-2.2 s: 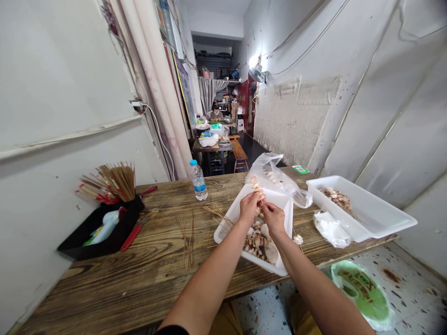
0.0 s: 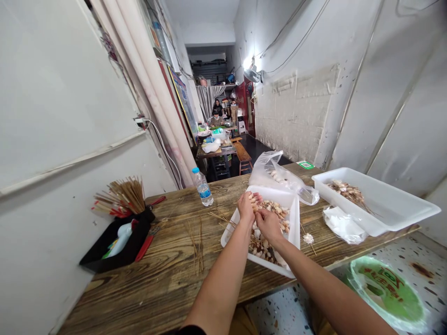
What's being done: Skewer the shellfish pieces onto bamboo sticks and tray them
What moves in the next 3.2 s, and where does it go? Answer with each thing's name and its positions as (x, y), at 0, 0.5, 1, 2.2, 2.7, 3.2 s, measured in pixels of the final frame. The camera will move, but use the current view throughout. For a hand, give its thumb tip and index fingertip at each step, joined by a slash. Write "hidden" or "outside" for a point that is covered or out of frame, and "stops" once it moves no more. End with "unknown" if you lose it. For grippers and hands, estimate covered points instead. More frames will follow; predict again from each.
bamboo skewer of shellfish pieces: (254, 202) (305, 196) (293, 202) (294, 202) (289, 201) (279, 211)
left hand: (250, 189)/(252, 193) (280, 220)/(278, 219) (283, 219)/(275, 216) (286, 220)/(284, 220) (277, 197)/(278, 200) (269, 196)/(272, 200)
right hand: (258, 214)/(256, 221) (301, 202)/(300, 205) (294, 211)/(288, 212) (295, 209)/(289, 213) (290, 210)/(287, 215) (282, 226)/(281, 230)

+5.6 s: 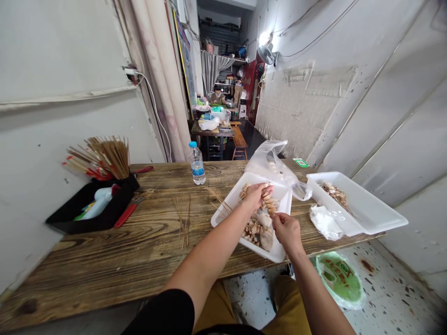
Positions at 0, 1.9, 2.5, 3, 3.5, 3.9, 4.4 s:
bamboo skewer of shellfish pieces: (270, 203) (275, 199) (288, 199) (286, 198) (275, 202) (266, 194) (340, 193)
left hand: (269, 185)/(269, 187) (271, 183)/(274, 187) (282, 200)/(283, 202) (285, 195)/(286, 199) unknown
right hand: (272, 214)/(269, 220) (278, 210)/(272, 216) (286, 212)/(278, 217) (285, 211)/(276, 216) (276, 213)/(271, 217) (272, 216)/(270, 218) (343, 206)/(338, 208)

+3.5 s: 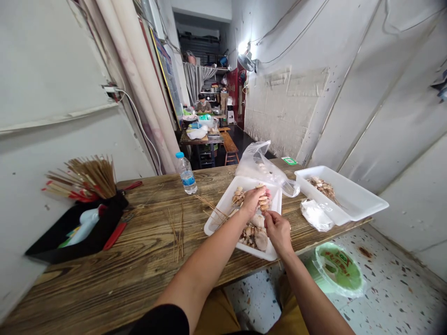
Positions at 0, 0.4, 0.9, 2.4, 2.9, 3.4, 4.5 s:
bamboo skewer of shellfish pieces: (264, 201) (255, 195) (323, 185) (317, 183) (317, 183) (317, 183) hidden
bamboo skewer of shellfish pieces: hidden hidden hidden (259, 190) (266, 172) (255, 176) (244, 183)
right hand: (266, 211)/(262, 216) (262, 215)/(261, 218) (327, 197)/(323, 199) (252, 206)/(252, 210) (263, 188)/(259, 188) (258, 193)/(254, 197) (250, 200)/(251, 208)

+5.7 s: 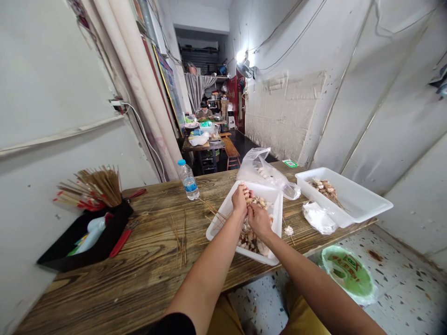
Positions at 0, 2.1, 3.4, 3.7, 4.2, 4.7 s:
bamboo skewer of shellfish pieces: (247, 195) (272, 206) (264, 206) stops
right hand: (250, 208)/(246, 212) (278, 223)/(272, 228) (270, 222)/(265, 226) stops

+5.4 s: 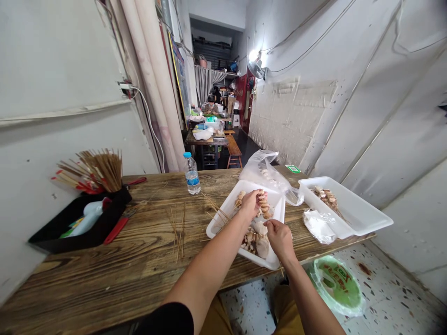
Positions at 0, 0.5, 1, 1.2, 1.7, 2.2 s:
bamboo skewer of shellfish pieces: (264, 205) (263, 206) (263, 208) (264, 209) (265, 209) (287, 200)
right hand: (270, 222)/(262, 226) (269, 223)/(261, 226) (267, 224)/(261, 228) (268, 224)/(261, 229) (268, 225)/(261, 230) (294, 221)/(285, 223)

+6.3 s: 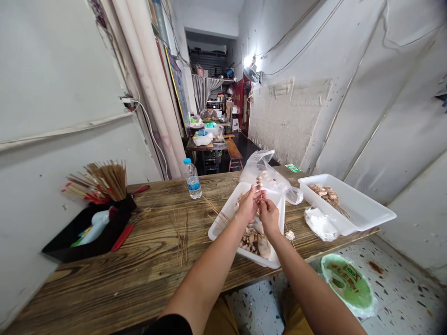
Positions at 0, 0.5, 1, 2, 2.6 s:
bamboo skewer of shellfish pieces: (260, 186) (252, 188) (256, 191) (254, 192) (253, 195)
left hand: (255, 185)/(261, 189) (256, 185)/(259, 192) (260, 194)/(262, 197) (254, 190)/(259, 194) (252, 188)/(257, 192)

